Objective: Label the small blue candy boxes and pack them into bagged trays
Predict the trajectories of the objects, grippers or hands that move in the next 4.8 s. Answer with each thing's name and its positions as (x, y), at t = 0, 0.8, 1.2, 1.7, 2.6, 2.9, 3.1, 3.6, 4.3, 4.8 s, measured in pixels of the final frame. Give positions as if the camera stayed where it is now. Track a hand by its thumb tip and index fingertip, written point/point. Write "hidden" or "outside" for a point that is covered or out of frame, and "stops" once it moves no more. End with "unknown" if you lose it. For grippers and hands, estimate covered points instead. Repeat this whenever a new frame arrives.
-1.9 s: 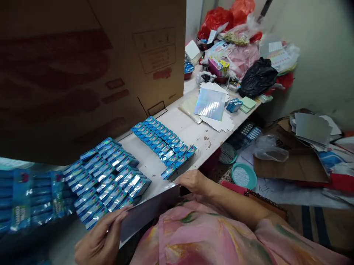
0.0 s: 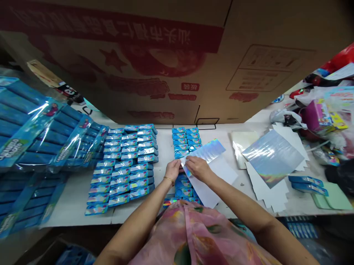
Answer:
narrow holographic sticker sheet: (204, 155) (188, 134) (188, 134) (188, 134) (198, 143) (199, 145) (200, 145) (198, 143) (198, 143) (204, 145)
small holographic label: hidden hidden hidden hidden hidden hidden (180, 149) (174, 135) (176, 135) (178, 135)
left hand: (182, 160)/(183, 162) (171, 132)/(167, 130) (170, 129)/(167, 128) (172, 138)/(170, 138) (178, 152)/(176, 149) (178, 152)/(177, 149) (178, 152)/(177, 149) (168, 134)/(168, 135) (171, 135)/(168, 132) (185, 147)/(183, 143)
right hand: (188, 164)/(185, 164) (180, 132)/(180, 134) (180, 128)/(179, 130) (183, 134)/(179, 130) (181, 146)/(180, 145) (184, 151)/(181, 150) (182, 146)/(181, 148) (178, 131)/(179, 134) (182, 134)/(181, 134) (188, 138)/(184, 135)

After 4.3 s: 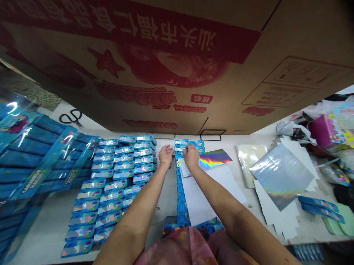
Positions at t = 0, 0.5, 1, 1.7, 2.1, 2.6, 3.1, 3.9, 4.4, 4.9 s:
narrow holographic sticker sheet: (206, 161) (213, 165) (214, 168) (214, 167) (212, 169) (217, 166) (217, 166) (224, 168) (220, 181) (215, 178)
small holographic label: hidden hidden hidden hidden (193, 163) (180, 158) (181, 155) (184, 155) stops
left hand: (174, 149)/(171, 145) (191, 165)/(188, 160) (191, 167)/(189, 167) (191, 167)/(189, 167) (188, 164)/(188, 164) (175, 157)/(172, 153) (174, 155)/(173, 151) (215, 174)/(213, 172) (214, 188)/(211, 180) (201, 181)/(201, 173)
right hand: (187, 149)/(185, 148) (194, 155)/(190, 150) (199, 168)/(196, 166) (199, 169)/(196, 166) (199, 160)/(199, 162) (186, 155)/(185, 156) (187, 155)/(187, 154) (218, 181)/(213, 172) (213, 181)/(207, 176) (217, 176)/(214, 176)

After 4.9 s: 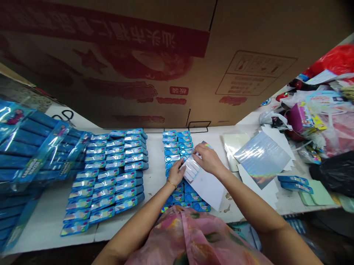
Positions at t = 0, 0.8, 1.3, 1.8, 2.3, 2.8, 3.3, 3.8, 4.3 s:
narrow holographic sticker sheet: (196, 161) (203, 158) (203, 158) (201, 160) (202, 163) (197, 158) (204, 162) stops
small holographic label: (189, 158) (167, 152) (169, 151) stops
small holographic label: hidden hidden hidden hidden hidden (196, 163) (171, 161) (168, 158) (170, 158)
left hand: (184, 164)/(185, 159) (162, 152)/(159, 148) (161, 158)/(165, 152) (192, 160)/(193, 159) (198, 169)/(198, 163) (190, 167)/(191, 159) (169, 161)/(166, 156) (162, 158)/(161, 153) (164, 159)/(162, 154)
right hand: (193, 155)/(192, 156) (171, 150)/(172, 153) (174, 154)/(171, 152) (207, 156)/(211, 149) (200, 162)/(194, 157) (199, 161)/(197, 163) (178, 157)/(177, 160) (174, 156)/(173, 158) (176, 160)/(174, 155)

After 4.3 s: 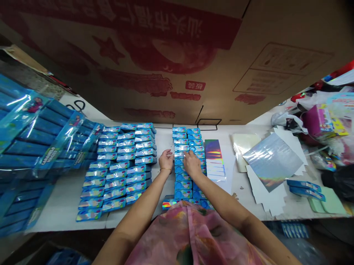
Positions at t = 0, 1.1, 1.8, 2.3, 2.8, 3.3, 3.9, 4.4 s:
narrow holographic sticker sheet: (215, 160) (220, 164) (219, 167) (219, 167) (219, 167) (219, 167) (219, 170) (216, 167)
small holographic label: hidden hidden (207, 163) (182, 167) (180, 161) (180, 161) (183, 161) (183, 161)
left hand: (173, 154)/(171, 150) (209, 168)/(211, 161) (193, 158)/(195, 155) (179, 167)/(177, 160) (174, 158)/(174, 156) (171, 163)/(173, 159) (176, 165)/(175, 160) (183, 170)/(178, 160)
right hand: (186, 156)/(184, 152) (215, 162)/(209, 156) (212, 163)/(211, 165) (188, 163)/(190, 166) (185, 159)/(184, 161) (187, 166)/(183, 159) (214, 158)/(208, 154) (188, 168)/(183, 160)

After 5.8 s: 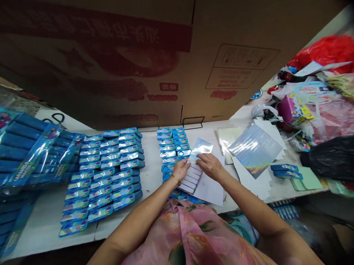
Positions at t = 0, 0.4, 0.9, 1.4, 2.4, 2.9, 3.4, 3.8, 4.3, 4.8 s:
narrow holographic sticker sheet: (195, 166) (200, 167) (200, 167) (200, 167) (203, 165) (197, 168) (201, 166) stops
small holographic label: hidden (185, 169) (166, 171) (168, 168) (171, 168) stops
small holographic label: hidden hidden hidden hidden hidden hidden (205, 165) (176, 177) (168, 178) (169, 176)
left hand: (192, 163)/(195, 160) (172, 166)/(176, 163) (160, 172)/(157, 166) (161, 169)/(159, 164) (201, 164)/(200, 160) (196, 165)/(195, 159) (190, 160)/(189, 155) (173, 182)/(171, 171) (161, 180)/(159, 173) (163, 177)/(162, 171)
right hand: (199, 164)/(195, 163) (189, 166)/(189, 168) (172, 169)/(171, 171) (173, 168)/(173, 166) (211, 165)/(212, 158) (198, 162)/(194, 158) (208, 166)/(207, 167) (183, 176)/(185, 177) (175, 177)/(175, 179) (176, 176)/(177, 174)

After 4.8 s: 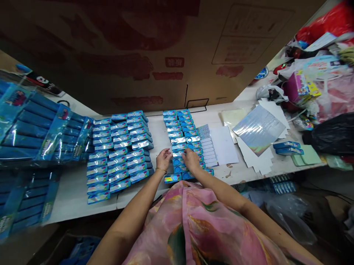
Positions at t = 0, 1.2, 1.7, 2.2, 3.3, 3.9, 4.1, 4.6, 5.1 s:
narrow holographic sticker sheet: (207, 145) (211, 147) (212, 154) (215, 154) (207, 145) stops
left hand: (172, 154)/(170, 149) (213, 142)/(212, 139) (219, 148)/(219, 143) (221, 150)/(221, 145) (174, 164)/(169, 159) (173, 161)/(169, 155) (171, 164)/(173, 159) (174, 155)/(175, 152) (174, 156)/(172, 155)
right hand: (184, 153)/(185, 152) (222, 141)/(218, 134) (220, 143)/(216, 143) (225, 145)/(221, 146) (186, 162)/(185, 163) (184, 160)/(184, 157) (186, 164)/(182, 160) (188, 158)/(182, 152) (194, 155)/(188, 149)

